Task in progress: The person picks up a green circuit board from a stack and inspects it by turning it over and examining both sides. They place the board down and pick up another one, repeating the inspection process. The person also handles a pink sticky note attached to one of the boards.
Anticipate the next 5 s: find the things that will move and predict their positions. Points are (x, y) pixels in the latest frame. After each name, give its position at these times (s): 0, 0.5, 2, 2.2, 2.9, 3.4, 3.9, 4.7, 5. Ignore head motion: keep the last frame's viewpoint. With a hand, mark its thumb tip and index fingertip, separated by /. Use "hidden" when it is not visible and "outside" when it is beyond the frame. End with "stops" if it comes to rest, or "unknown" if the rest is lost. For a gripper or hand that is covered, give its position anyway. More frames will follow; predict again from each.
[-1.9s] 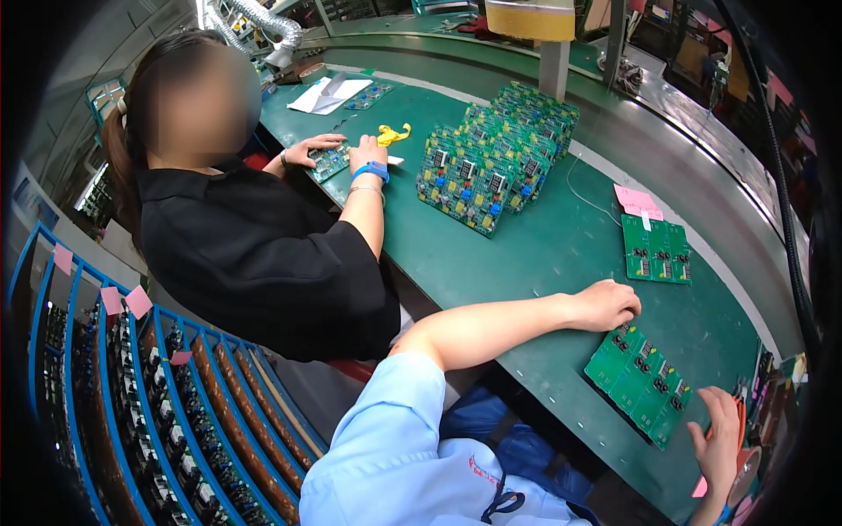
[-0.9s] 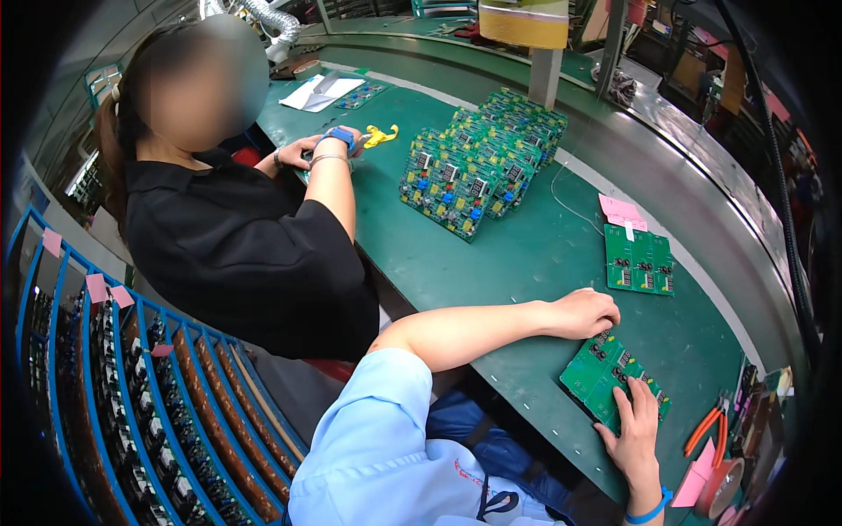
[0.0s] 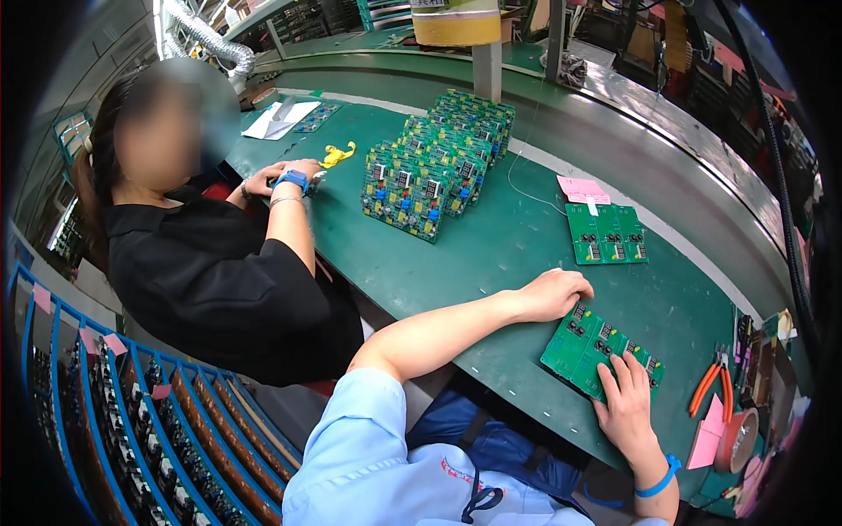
green circuit board with pink note attached: (606, 234) (606, 235) (629, 297) (623, 304) (627, 298) (625, 294) (622, 295) stops
left hand: (577, 296)/(586, 294) (579, 224)/(564, 187) (611, 249)/(619, 253) (610, 238)/(622, 252) (621, 292)/(626, 280) (615, 283)/(619, 276) (607, 267)/(612, 267) stops
right hand: (600, 402)/(606, 367) (598, 397)/(603, 368) (681, 318)/(669, 305) (676, 321)/(663, 311) (672, 319)/(659, 308) (672, 321)/(662, 309) (669, 333)/(654, 324) (664, 327)/(652, 325) (662, 325)/(649, 325)

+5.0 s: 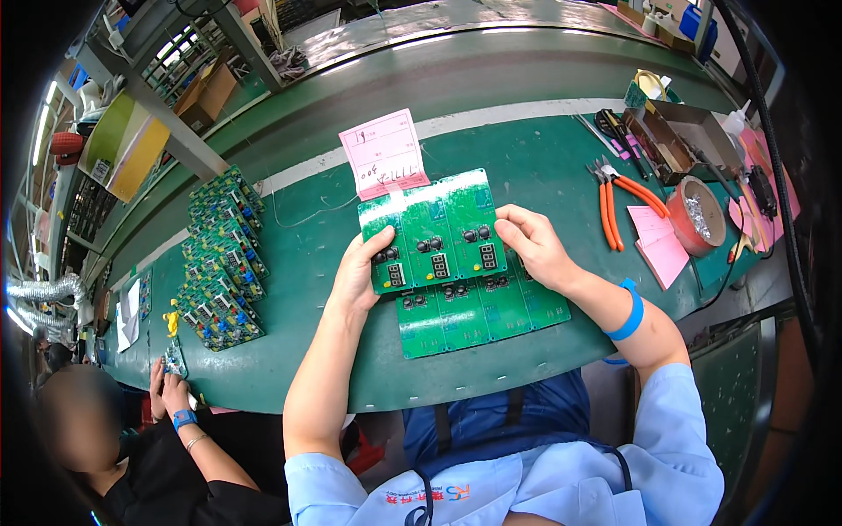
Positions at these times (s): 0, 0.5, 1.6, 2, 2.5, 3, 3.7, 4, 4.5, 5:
green circuit board with pink note attached: (432, 231) (436, 230) (354, 195) (317, 191) (329, 190) (344, 195) (366, 196) (376, 198) (406, 211) (424, 222)
left hand: (393, 228)/(405, 218) (391, 227)/(404, 220) (299, 204)/(325, 191) (253, 223)/(286, 194) (260, 218)/(294, 186) (268, 213)/(310, 181) (284, 208)/(331, 178) (292, 208)/(338, 179) (327, 208)/(367, 190) (344, 210)/(387, 196)
right hand: (496, 222)/(486, 232) (498, 212)/(483, 224) (489, 262)/(476, 245) (481, 300)/(467, 282) (481, 301)/(466, 281) unknown

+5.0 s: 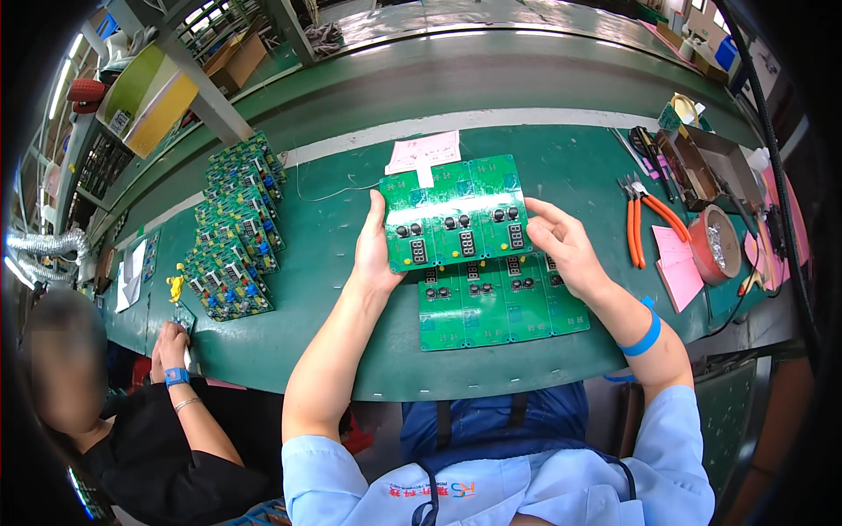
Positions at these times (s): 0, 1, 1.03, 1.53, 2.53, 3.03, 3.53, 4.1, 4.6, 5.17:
right hand: (529, 226)/(519, 201) (523, 231)/(512, 211) (523, 231)/(512, 211) (524, 229)/(511, 211) (525, 228)/(511, 212) (571, 195)/(564, 175) unknown

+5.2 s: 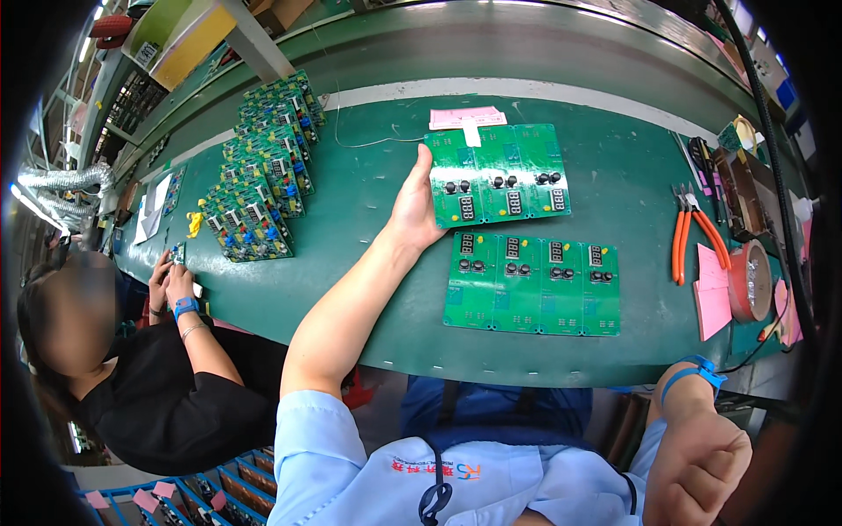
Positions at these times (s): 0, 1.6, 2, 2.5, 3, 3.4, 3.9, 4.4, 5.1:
green circuit board with pink note attached: hidden (484, 171) (485, 172) (486, 172) (486, 168) (526, 208) (570, 194) (533, 172) (529, 164)

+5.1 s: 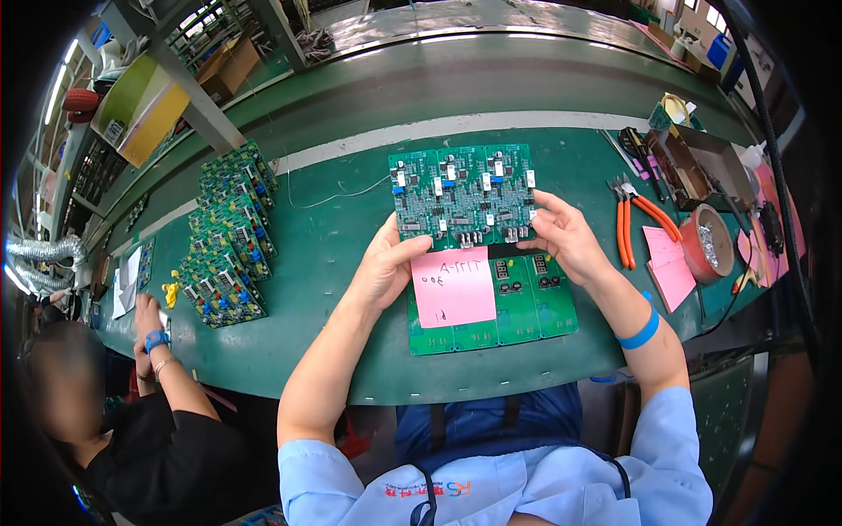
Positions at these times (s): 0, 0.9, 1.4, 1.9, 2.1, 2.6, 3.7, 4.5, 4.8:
left hand: (428, 236)/(431, 204) (438, 244)/(438, 207) (439, 243)/(439, 208) (440, 249)/(439, 207) (438, 260)/(440, 205) (433, 263)/(440, 205) (408, 213)/(438, 209) (414, 218)/(437, 212) (416, 220)/(436, 213)

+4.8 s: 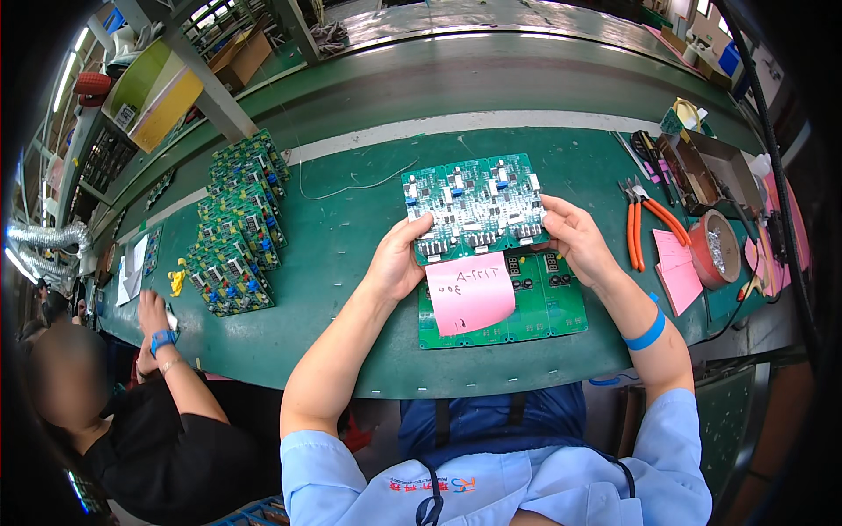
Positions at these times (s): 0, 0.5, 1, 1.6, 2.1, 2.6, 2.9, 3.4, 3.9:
right hand: (546, 211)/(528, 197) (543, 214)/(527, 198) (539, 221)/(525, 202) (538, 222)/(526, 201) (546, 229)/(529, 206) (543, 233)/(528, 211) (541, 235)/(527, 212) unknown

